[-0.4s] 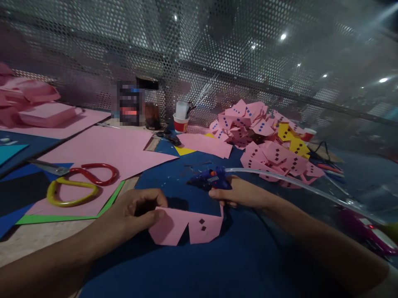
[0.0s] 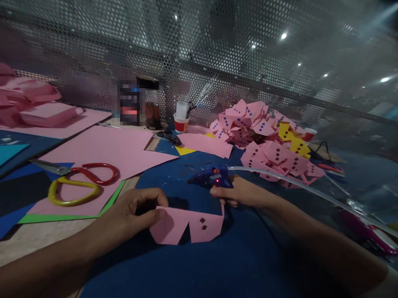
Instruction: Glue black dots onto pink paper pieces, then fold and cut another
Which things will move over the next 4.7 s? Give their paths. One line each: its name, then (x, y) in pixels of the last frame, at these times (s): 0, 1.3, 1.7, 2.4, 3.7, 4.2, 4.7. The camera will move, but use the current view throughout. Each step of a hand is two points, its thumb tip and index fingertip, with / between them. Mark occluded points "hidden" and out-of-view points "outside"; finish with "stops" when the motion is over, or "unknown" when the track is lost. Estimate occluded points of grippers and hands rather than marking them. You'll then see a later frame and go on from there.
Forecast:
pink paper glasses: (188, 222) (180, 190) (180, 190) (180, 191) (209, 197) (201, 192) (202, 197)
blue hot glue gun: (212, 176) (244, 208) (242, 209) (240, 209) (275, 182) (271, 184) (261, 185)
small black paper diamond: hidden (203, 196) (203, 198) (202, 198) (229, 202) (219, 197) (220, 202)
left hand: (169, 209)/(160, 219) (162, 187)/(155, 194) (161, 187)/(156, 194) (161, 189)/(154, 194) (192, 202)/(186, 200) (184, 196)/(180, 193) (183, 199)/(181, 199)
right hand: (210, 194)/(218, 199) (240, 238)/(242, 229) (239, 240)/(242, 230) (238, 238)/(241, 230) (266, 205)/(256, 208) (262, 206)/(255, 212) (254, 203)/(249, 209)

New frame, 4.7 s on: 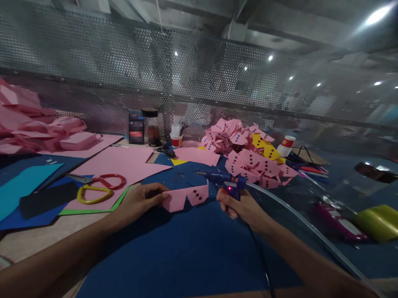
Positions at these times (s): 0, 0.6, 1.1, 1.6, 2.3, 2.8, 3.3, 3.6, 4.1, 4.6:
pink paper glasses: (186, 195) (185, 196) (183, 192) (182, 189) (184, 185) (185, 189) stops
blue hot glue gun: (225, 180) (224, 183) (224, 191) (215, 200) (201, 205) (198, 206) stops
small black paper diamond: (200, 199) (199, 199) (198, 194) (197, 186) (198, 183) (199, 190) stops
right hand: (217, 193)/(218, 200) (215, 195)/(217, 201) (213, 201)/(214, 209) (207, 214)/(208, 218) (195, 217)/(201, 217) (191, 216)/(199, 220) (191, 216)/(206, 219) (190, 216)/(206, 220) (191, 217)/(200, 221) (193, 218)/(199, 220)

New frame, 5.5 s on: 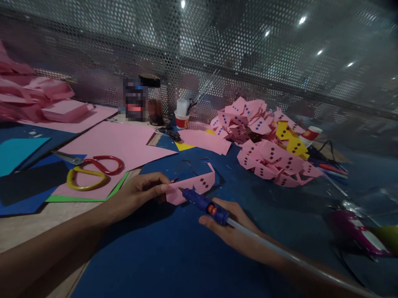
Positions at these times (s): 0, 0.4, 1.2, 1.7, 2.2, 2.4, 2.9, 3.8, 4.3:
pink paper glasses: (192, 184) (192, 184) (191, 183) (190, 191) (192, 195) (190, 201) stops
blue hot glue gun: (206, 206) (206, 205) (214, 201) (225, 189) (232, 152) (221, 147) (204, 161) (202, 163) (205, 159)
small black paper diamond: (208, 186) (208, 186) (208, 187) (209, 193) (209, 200) (208, 208) (205, 206) stops
left hand: (170, 186)/(169, 194) (170, 186)/(169, 194) (171, 185)/(168, 193) (170, 185)/(167, 193) (169, 190)/(165, 199) (168, 192)/(164, 202) (167, 191)/(161, 202) (167, 192)/(162, 204) (165, 189)/(160, 201)
right hand: (202, 220)/(217, 223) (201, 220)/(219, 223) (205, 217)/(214, 219) (212, 207)/(214, 213) (222, 168)/(225, 182) (213, 161)/(216, 170) (199, 171)/(205, 175) (196, 172)/(200, 170) (199, 170)/(207, 175)

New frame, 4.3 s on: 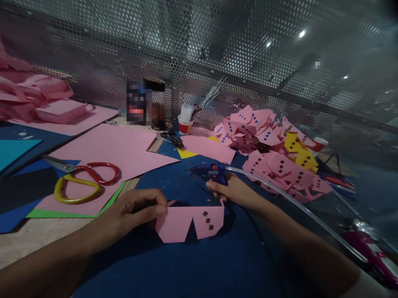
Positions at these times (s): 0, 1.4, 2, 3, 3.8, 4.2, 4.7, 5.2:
pink paper glasses: (192, 219) (186, 225) stops
blue hot glue gun: (210, 171) (218, 184) (214, 189) (214, 192) (217, 186) (218, 181) (218, 180) (219, 177)
left hand: (167, 206)/(161, 219) (166, 189)/(173, 185) (167, 194)/(168, 195) (168, 195)/(165, 199) (166, 190)/(161, 193) (161, 192)/(156, 195) (162, 190)/(155, 195) (164, 180)/(158, 183)
right hand: (205, 182)/(212, 188) (206, 210)/(211, 208) (204, 213)/(209, 212) (201, 214)/(208, 215) (205, 208)/(209, 208) (206, 203)/(209, 202) (206, 202)/(209, 201) (207, 201)/(211, 200)

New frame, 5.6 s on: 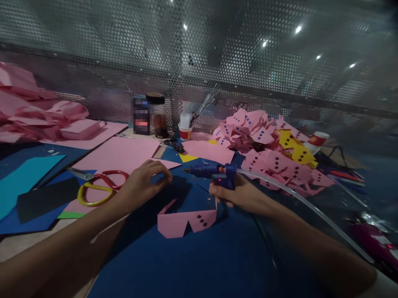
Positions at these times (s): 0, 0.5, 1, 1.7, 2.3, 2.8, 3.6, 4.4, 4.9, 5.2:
pink paper glasses: (187, 220) (187, 220) (187, 220) (187, 220) (187, 220) (187, 220) (187, 220) (187, 220) (189, 221) (185, 241)
blue hot glue gun: (215, 171) (212, 173) (213, 173) (214, 167) (210, 171) (221, 161) (219, 163) (223, 169) (236, 183) (230, 190)
small black paper diamond: (205, 224) (205, 224) (205, 224) (205, 224) (205, 224) (205, 224) (205, 224) (205, 224) (206, 223) (206, 254)
left hand: (173, 179)/(171, 181) (167, 185)/(166, 185) (167, 185)/(161, 187) (193, 193)/(188, 196) (200, 196)/(194, 198) (169, 175)/(169, 175) (170, 173)/(164, 175) (169, 204)/(175, 205) (168, 219)/(168, 221) (165, 227)/(160, 236)
right hand: (206, 189)/(212, 191) (205, 189)/(212, 193) (205, 189)/(211, 191) (202, 195)/(205, 190) (202, 194)/(204, 193) (211, 180)/(214, 183) (209, 182)/(212, 184) (215, 184)/(216, 187) (229, 198)/(225, 202) (223, 205)/(227, 210)

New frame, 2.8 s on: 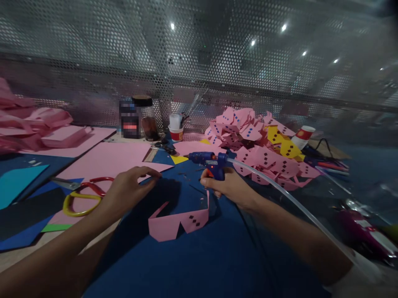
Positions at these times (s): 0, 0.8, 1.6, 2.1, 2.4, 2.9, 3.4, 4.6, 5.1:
pink paper glasses: (179, 222) (179, 222) (179, 222) (180, 222) (177, 243) (177, 243) (178, 242) (183, 214) (183, 221)
blue hot glue gun: (210, 160) (208, 162) (212, 168) (225, 181) (220, 188) (216, 196) (214, 197) (225, 206) (212, 215)
small black paper diamond: (198, 224) (198, 224) (198, 224) (198, 223) (198, 254) (198, 252) (199, 252) hidden hidden
small black paper diamond: hidden hidden hidden hidden hidden hidden hidden (176, 208) (168, 221)
left hand: (159, 178)/(160, 177) (160, 176)/(155, 179) (159, 207)/(166, 208) (158, 223)/(159, 224) (155, 231)/(151, 241) (157, 232)/(149, 242) (158, 231)/(150, 243) (163, 208)/(159, 217) (162, 215)/(160, 219)
right hand: (201, 180)/(204, 182) (199, 182)/(202, 184) (204, 183)/(206, 187) (218, 196)/(216, 201) (213, 204)/(219, 208) (214, 210)/(220, 215) (212, 209)/(218, 212) (210, 234)/(221, 234) (199, 247)/(212, 243)

